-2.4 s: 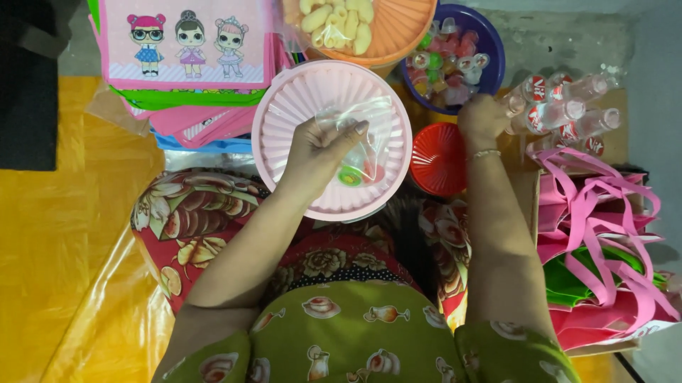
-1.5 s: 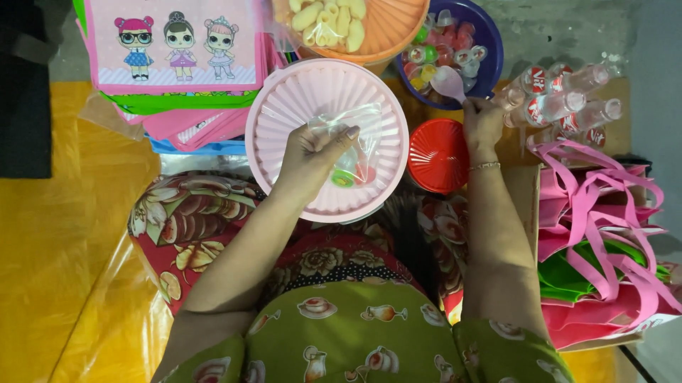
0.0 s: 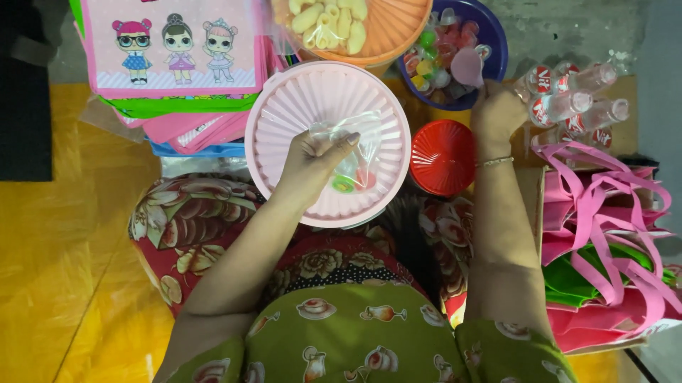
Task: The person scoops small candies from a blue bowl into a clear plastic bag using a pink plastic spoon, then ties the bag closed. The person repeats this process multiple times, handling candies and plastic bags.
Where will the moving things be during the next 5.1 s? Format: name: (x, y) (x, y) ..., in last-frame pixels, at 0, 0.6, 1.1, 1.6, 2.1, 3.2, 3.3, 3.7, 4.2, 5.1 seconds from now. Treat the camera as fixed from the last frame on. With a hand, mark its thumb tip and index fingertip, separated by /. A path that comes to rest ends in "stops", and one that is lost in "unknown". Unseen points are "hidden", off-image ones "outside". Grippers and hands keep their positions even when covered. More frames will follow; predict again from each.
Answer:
clear plastic bag with jelly candies: (351, 151) (352, 156) (351, 155) (348, 156) (352, 156) (344, 181) (344, 181) (345, 181) (346, 176) (343, 185)
pink plastic spoon: (470, 72) (441, 73) (454, 65) (460, 86) (432, 125) (398, 148) (397, 149) (396, 163) (392, 153) (339, 160)
yellow jelly candy cup: hidden (425, 66) (445, 48) (448, 71) (413, 116) (380, 145) (379, 147) (375, 158) (365, 143) (356, 132)
left hand: (362, 136)/(361, 135) (360, 147)/(359, 142) (358, 141)/(359, 133) (365, 149)/(355, 142) (371, 164)/(360, 142) (369, 175)/(373, 165) (369, 173)/(374, 164) (378, 169)/(378, 167) (370, 157)/(371, 140) (364, 154)/(365, 134)
right hand: (483, 89)/(482, 85) (456, 87)/(453, 83) (472, 89)/(467, 88) (496, 105)/(491, 102) (486, 132)/(478, 120) (445, 147)/(434, 131) (445, 149)/(433, 136) (442, 161)/(430, 151) (437, 161)/(438, 154) (368, 167)/(374, 147)

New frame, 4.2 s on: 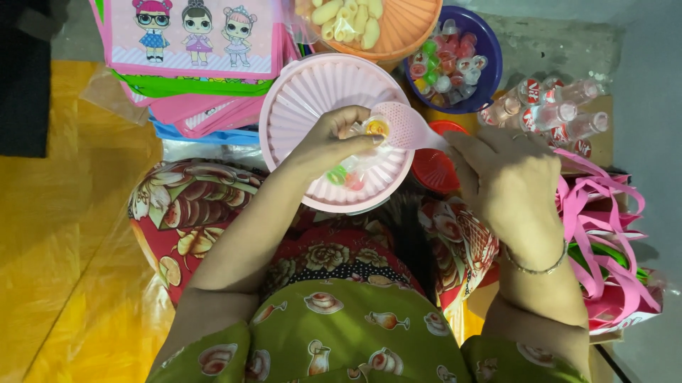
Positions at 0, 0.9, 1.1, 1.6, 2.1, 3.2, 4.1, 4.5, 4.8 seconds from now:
clear plastic bag with jelly candies: (357, 160) (351, 170) (349, 173) (367, 146) (366, 155) (359, 185) (354, 153) (352, 157) (371, 159)
pink plastic spoon: (411, 130) (353, 145) (345, 151) (346, 185) (343, 194) (358, 167) (440, 149) (439, 161) (414, 168)
yellow jelly candy cup: (376, 130) (366, 121) (364, 123) (368, 139) (365, 151) hidden hidden hidden (364, 169)
left hand: (381, 142)/(383, 127) (373, 141)/(375, 123) (372, 139)/(373, 117) (374, 162)/(382, 130) (375, 159)/(385, 148) (378, 150)/(383, 141) (354, 149)/(357, 142) (366, 146)/(367, 135) (373, 150)/(368, 123)
right hand: (449, 142)/(450, 137) (378, 153)/(386, 132) (371, 152)/(378, 146) (371, 164)/(378, 166) (374, 168)/(380, 173) (383, 178)/(393, 157) (449, 178)/(463, 168) (436, 167)/(451, 152) (364, 201)/(366, 167)

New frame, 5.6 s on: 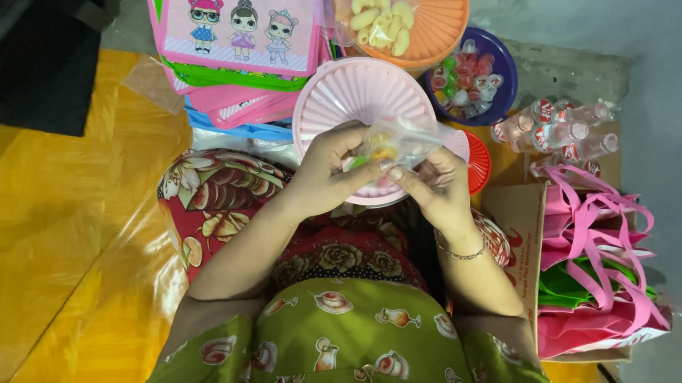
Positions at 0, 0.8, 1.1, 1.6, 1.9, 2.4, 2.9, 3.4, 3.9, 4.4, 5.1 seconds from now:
clear plastic bag with jelly candies: (392, 150) (392, 143) (394, 147) (391, 156) (393, 146) (393, 148) (391, 164) (384, 165) (370, 141) (373, 145) (386, 154)
yellow jelly candy cup: (383, 151) (401, 145) (400, 142) (398, 150) (396, 146) (396, 145) (377, 157) (381, 169) (361, 132) (369, 155) (376, 160)
left hand: (388, 164)/(392, 143) (382, 181)/(390, 156) (381, 178)/(392, 159) (378, 190)/(380, 158) (382, 183)/(385, 168) (387, 179)/(388, 167) (397, 173)/(401, 151) (383, 150)/(388, 130) (371, 128)/(377, 112) (387, 159)/(376, 125) (390, 165)/(386, 134)
right hand: (387, 172)/(393, 150) (398, 160)/(398, 137) (398, 154)/(401, 137) (410, 152)/(413, 127) (407, 156)/(417, 129) (405, 157)/(414, 140) (405, 157)/(403, 153) (397, 157)/(400, 147) (382, 179)/(386, 151) (378, 180)/(386, 154) (389, 178)/(397, 155)

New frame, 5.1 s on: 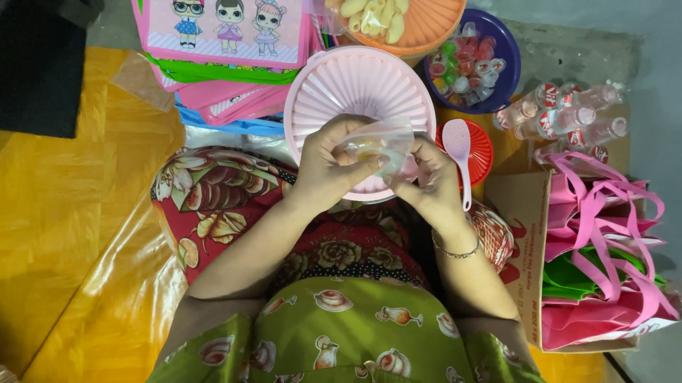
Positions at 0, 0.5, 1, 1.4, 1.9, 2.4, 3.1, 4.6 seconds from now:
clear plastic bag with jelly candies: (379, 150) (386, 146) (396, 142) (395, 159) (391, 156) (384, 155) (389, 157) (390, 179)
yellow jelly candy cup: (369, 156) (383, 145) (387, 151) (383, 155) (379, 152) (372, 150) (377, 150) hidden
left hand: (383, 162)/(378, 129) (385, 180)/(387, 148) (389, 169)/(393, 130) (400, 176)/(397, 134) (390, 166)/(397, 129) (387, 160)/(387, 141) (392, 170)/(395, 138) (384, 171)/(387, 160)
right hand: (383, 174)/(391, 150) (406, 164)/(400, 153) (395, 171)/(403, 146) (392, 171)/(405, 139) (391, 174)/(402, 152) (385, 174)/(394, 157) (391, 166)/(400, 151) (388, 177)/(392, 154)

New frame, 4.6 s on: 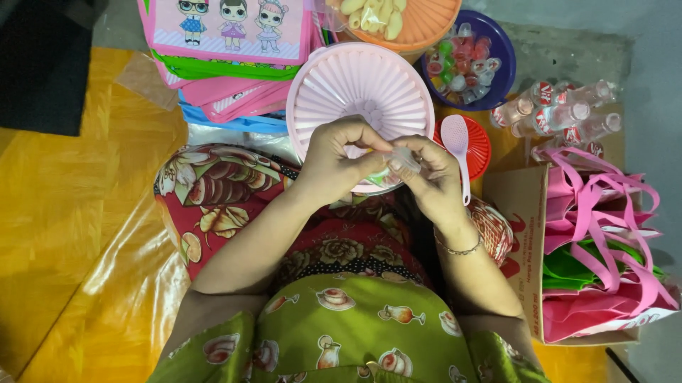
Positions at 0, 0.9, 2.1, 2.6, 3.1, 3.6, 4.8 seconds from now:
clear plastic bag with jelly candies: (392, 166) (403, 148) (402, 157) (400, 162) (403, 173) (405, 173) (392, 182)
yellow jelly candy cup: hidden (391, 143) hidden (394, 171) (397, 189) (395, 190) (381, 190)
left hand: (386, 158)/(389, 146) (397, 160)/(398, 125) (407, 153)/(399, 145) (399, 151)/(401, 149) (396, 153)/(395, 170) (403, 162)/(409, 160) (391, 173)/(399, 170)
right hand: (390, 164)/(394, 143) (397, 158)/(414, 122) (397, 183)/(410, 141) (415, 152)/(416, 147) (432, 153)/(436, 159) (432, 162)/(440, 163) (408, 173)/(412, 171)

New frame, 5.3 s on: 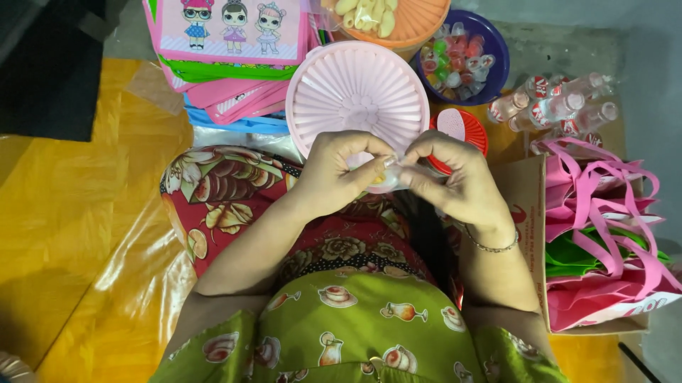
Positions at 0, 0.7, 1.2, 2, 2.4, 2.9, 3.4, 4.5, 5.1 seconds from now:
clear plastic bag with jelly candies: (388, 173) (387, 167) (389, 157) (384, 163) (371, 151) (370, 150) (378, 150) (385, 160) (364, 144)
yellow jelly candy cup: (378, 178) (381, 175) (372, 165) (361, 161) (356, 159) (354, 161) (359, 160) (366, 166) (349, 140)
left hand: (388, 159)/(396, 157) (388, 162)/(392, 160) (376, 152)/(380, 148) (384, 157)/(382, 160) (371, 140)/(380, 143) (367, 130)/(377, 138) (372, 176)/(372, 161) (382, 180)/(375, 167) (361, 142)/(376, 132)
right hand: (396, 175)/(405, 166) (399, 163)/(406, 162) (403, 151)/(408, 156) (411, 154)/(416, 154) (408, 149)/(412, 156) (381, 147)/(385, 146) (387, 147)/(390, 132) (381, 140)/(391, 143) (381, 133)/(384, 129)

